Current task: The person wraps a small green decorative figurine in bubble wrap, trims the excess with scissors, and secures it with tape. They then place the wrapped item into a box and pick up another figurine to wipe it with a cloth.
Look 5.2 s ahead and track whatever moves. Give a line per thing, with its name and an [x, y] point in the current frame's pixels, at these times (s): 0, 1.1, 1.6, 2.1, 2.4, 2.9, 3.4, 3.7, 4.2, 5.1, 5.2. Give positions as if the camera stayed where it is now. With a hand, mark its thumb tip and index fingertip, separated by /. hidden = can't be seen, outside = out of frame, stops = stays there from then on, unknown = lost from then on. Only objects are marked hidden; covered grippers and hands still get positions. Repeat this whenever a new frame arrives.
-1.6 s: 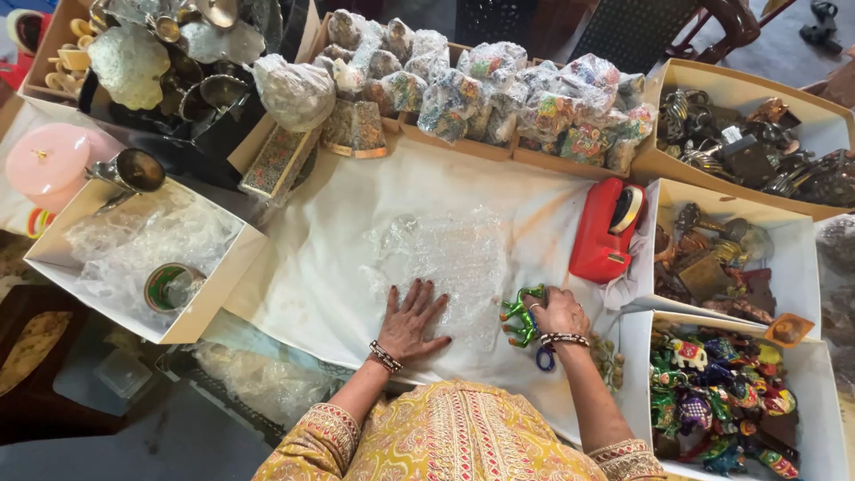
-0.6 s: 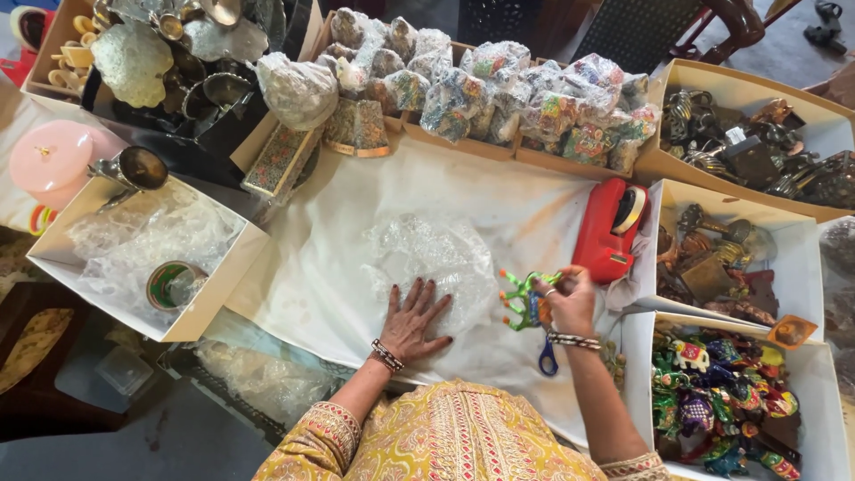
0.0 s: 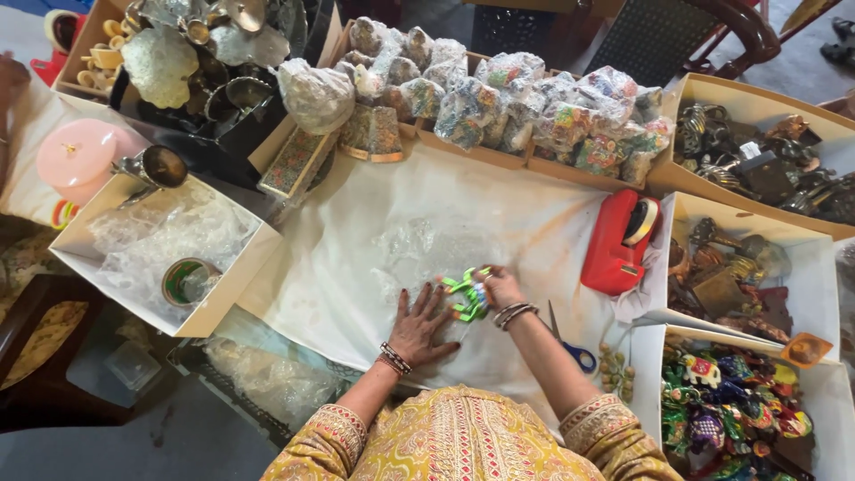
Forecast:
green camel figurine: [469, 294] [449, 274] [449, 278] [456, 280] [456, 280] [463, 278] [462, 271] [462, 270] [458, 267] stops
left hand: [457, 346]/[453, 307] [458, 348]/[449, 309] [448, 346]/[442, 316] [451, 370]/[445, 327] [420, 339]/[436, 326] [448, 270]/[449, 260] [470, 303]/[477, 278] [469, 305]/[478, 279] [466, 292]/[477, 277] [460, 295]/[456, 278] [459, 296]/[456, 280]
right hand: [477, 272]/[480, 265] [446, 299]/[431, 272] [446, 300]/[448, 272] [467, 311]/[469, 298] [473, 354]/[474, 316] [490, 273]/[491, 280] [518, 253]/[510, 253] [501, 275]/[495, 259] [496, 256]/[494, 255] [474, 298]/[468, 289] [507, 280]/[502, 272]

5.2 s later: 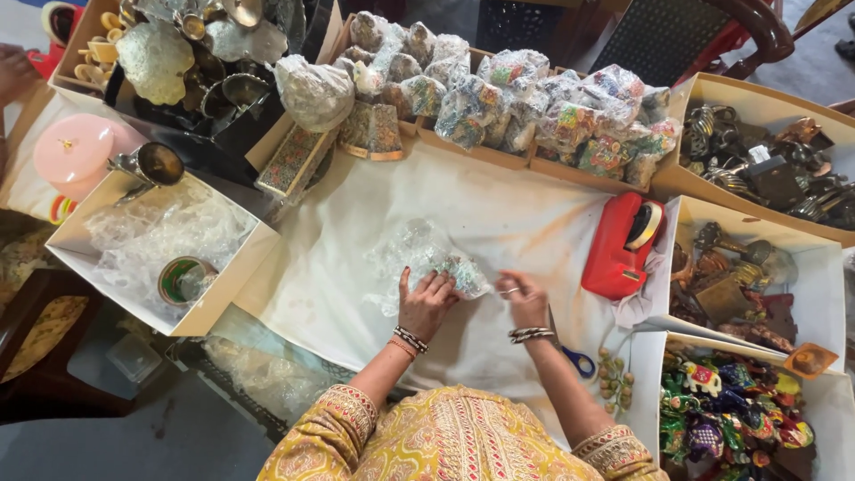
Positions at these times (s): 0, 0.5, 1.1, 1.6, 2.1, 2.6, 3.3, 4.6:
bubble wrap sheet: [425, 262] [418, 262] [414, 264] [423, 256] [442, 246] [445, 241] [442, 254] [445, 264]
left hand: [455, 296]/[452, 280] [456, 297]/[453, 284] [427, 312]/[427, 319] [418, 272]/[415, 275] [460, 282]/[460, 261] [448, 267]/[446, 248] [451, 272]/[409, 237] [435, 254]/[440, 247]
right hand: [505, 281]/[500, 272] [463, 284]/[464, 280] [460, 281]/[456, 234] [461, 282]/[457, 242] [462, 279]/[463, 247] [466, 263]/[474, 232] [460, 262]/[460, 250] [457, 293]/[454, 268]

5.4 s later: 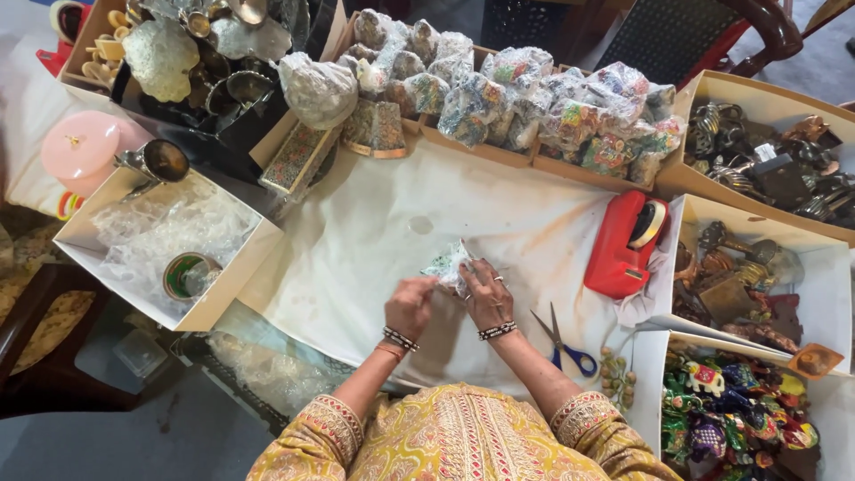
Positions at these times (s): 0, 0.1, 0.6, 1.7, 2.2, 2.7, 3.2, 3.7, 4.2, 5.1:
green camel figurine: [449, 270] [447, 270] [451, 269] [463, 271] [467, 272] [464, 272] [461, 270] [458, 276] [457, 276] [439, 278]
bubble wrap sheet: [449, 267] [448, 268] [453, 265] [465, 267] [468, 270] [465, 270] [462, 267] [454, 275] [452, 274] [444, 259]
blue-handled scissors: [562, 343] [562, 343] [562, 343] [562, 343] [566, 349] [563, 351] [559, 351] [556, 351] [555, 351] [439, 321]
left hand: [430, 292]/[434, 279] [421, 287]/[420, 266] [448, 276]/[451, 274] [453, 279]/[461, 259] [468, 284]/[461, 241] [454, 274]/[455, 251] [453, 276]/[444, 254] [421, 265]/[423, 259] [427, 273]/[421, 255] [413, 300]/[410, 295]
right hand: [471, 287]/[461, 267] [470, 288]/[461, 269] [473, 288]/[462, 267] [497, 307]/[495, 301] [572, 380]/[577, 359] [564, 392]/[581, 349] [547, 376]/[577, 356] [549, 377]/[570, 356] [552, 369]/[554, 357] [443, 328]/[430, 339]

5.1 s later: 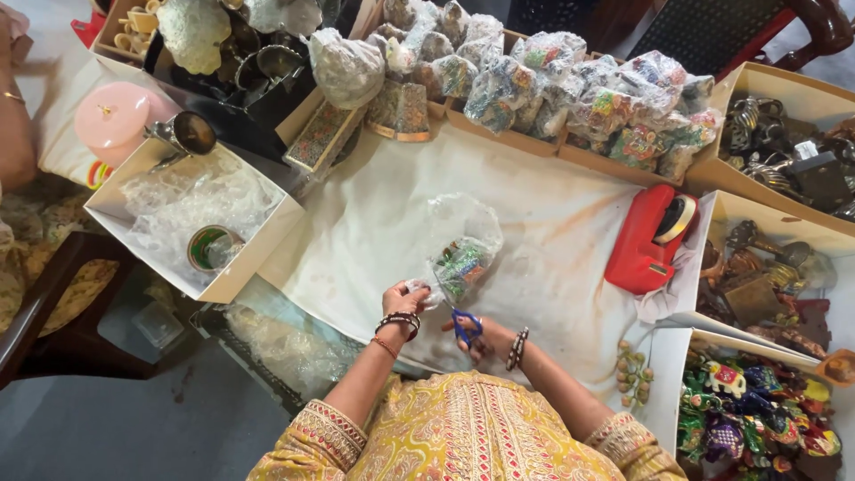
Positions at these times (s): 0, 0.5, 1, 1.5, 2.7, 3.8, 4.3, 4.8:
bubble wrap sheet: [461, 250] [450, 261] [450, 263] [450, 263] [448, 255] [403, 248] stops
blue-handled scissors: [456, 311] [454, 313] [458, 314] [458, 319] [443, 299] [429, 310] [423, 304] [521, 301]
bubble wrap offcut: hidden hidden [341, 252] [220, 193] hidden hidden hidden hidden
left hand: [428, 290]/[425, 284] [422, 293]/[420, 287] [346, 255]/[342, 248] [239, 196]/[239, 199] [420, 285]/[418, 283] [358, 277]/[357, 273] [338, 265]/[335, 258] [253, 187]/[248, 197]
right hand: [457, 319]/[443, 329] [451, 322]/[445, 325] [461, 326]/[453, 330] [460, 330]/[452, 331] [444, 303]/[435, 313] [440, 316]/[424, 334] [431, 319]/[421, 320] [520, 313]/[513, 315]

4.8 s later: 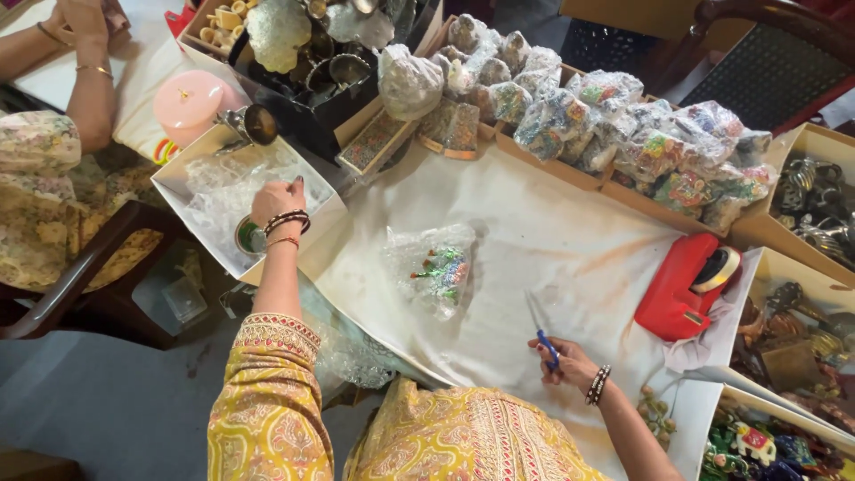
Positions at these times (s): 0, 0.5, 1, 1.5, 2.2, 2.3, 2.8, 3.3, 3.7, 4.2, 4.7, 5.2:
bubble wrap sheet: [432, 267] [438, 265] [437, 272] [439, 268] [431, 274] [437, 273] [459, 271] [446, 254] [444, 253] [440, 254] [436, 255] [429, 253]
blue-handled scissors: [541, 334] [546, 332] [506, 332] [439, 306] [446, 327] [456, 328] [509, 330] [484, 340] [449, 322] [446, 322] [436, 318] [421, 315]
left hand: [299, 185]/[292, 193] [420, 249]/[420, 224] [403, 269]/[400, 266] [406, 278]/[403, 277] [400, 285]/[382, 258] [405, 290]/[402, 274] [429, 305]/[424, 301] [427, 309]/[404, 299] [426, 315]/[415, 305] [423, 311]/[424, 320] [411, 310]/[416, 318] [412, 316]/[416, 326]
right hand: [539, 346]/[530, 346] [541, 345]/[532, 347] [507, 349]/[499, 344] [447, 313]/[443, 326] [454, 340]/[455, 348] [465, 344]/[466, 345] [523, 343]/[514, 345] [493, 356]/[490, 362] [457, 332]/[453, 345] [457, 334]/[454, 343] [447, 327]/[444, 340] [434, 325]/[431, 333]

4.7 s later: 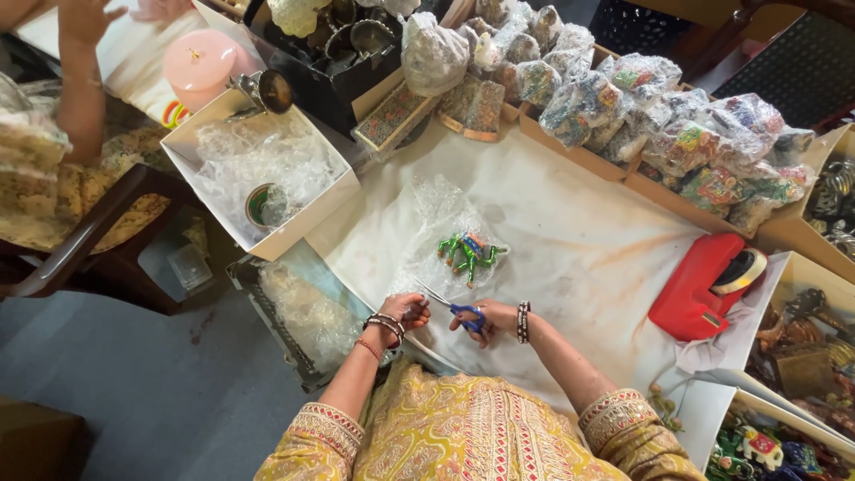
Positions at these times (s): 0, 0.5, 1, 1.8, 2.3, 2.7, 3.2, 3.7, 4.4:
green camel figurine: [470, 253] [470, 253] [470, 253] [470, 253] [470, 253] [470, 253] [450, 236] [452, 237] [458, 238]
blue-handled scissors: [454, 307] [438, 304] [430, 302] [483, 326] [575, 343] [545, 326] stops
left hand: [420, 295]/[425, 303] [422, 301]/[425, 312] [403, 296]/[404, 298] [328, 199]/[315, 188] [309, 157]/[293, 135] [406, 248]/[391, 227] [417, 248]/[417, 225] [406, 268]/[415, 261] [463, 240]/[461, 232]
right hand: [458, 315]/[453, 328] [444, 313]/[440, 320] [433, 308]/[432, 320] [490, 348]/[484, 335] [588, 375]/[592, 353] [562, 326]/[569, 316] [452, 293]/[458, 261] [458, 299]/[461, 270] [455, 278]/[467, 264]

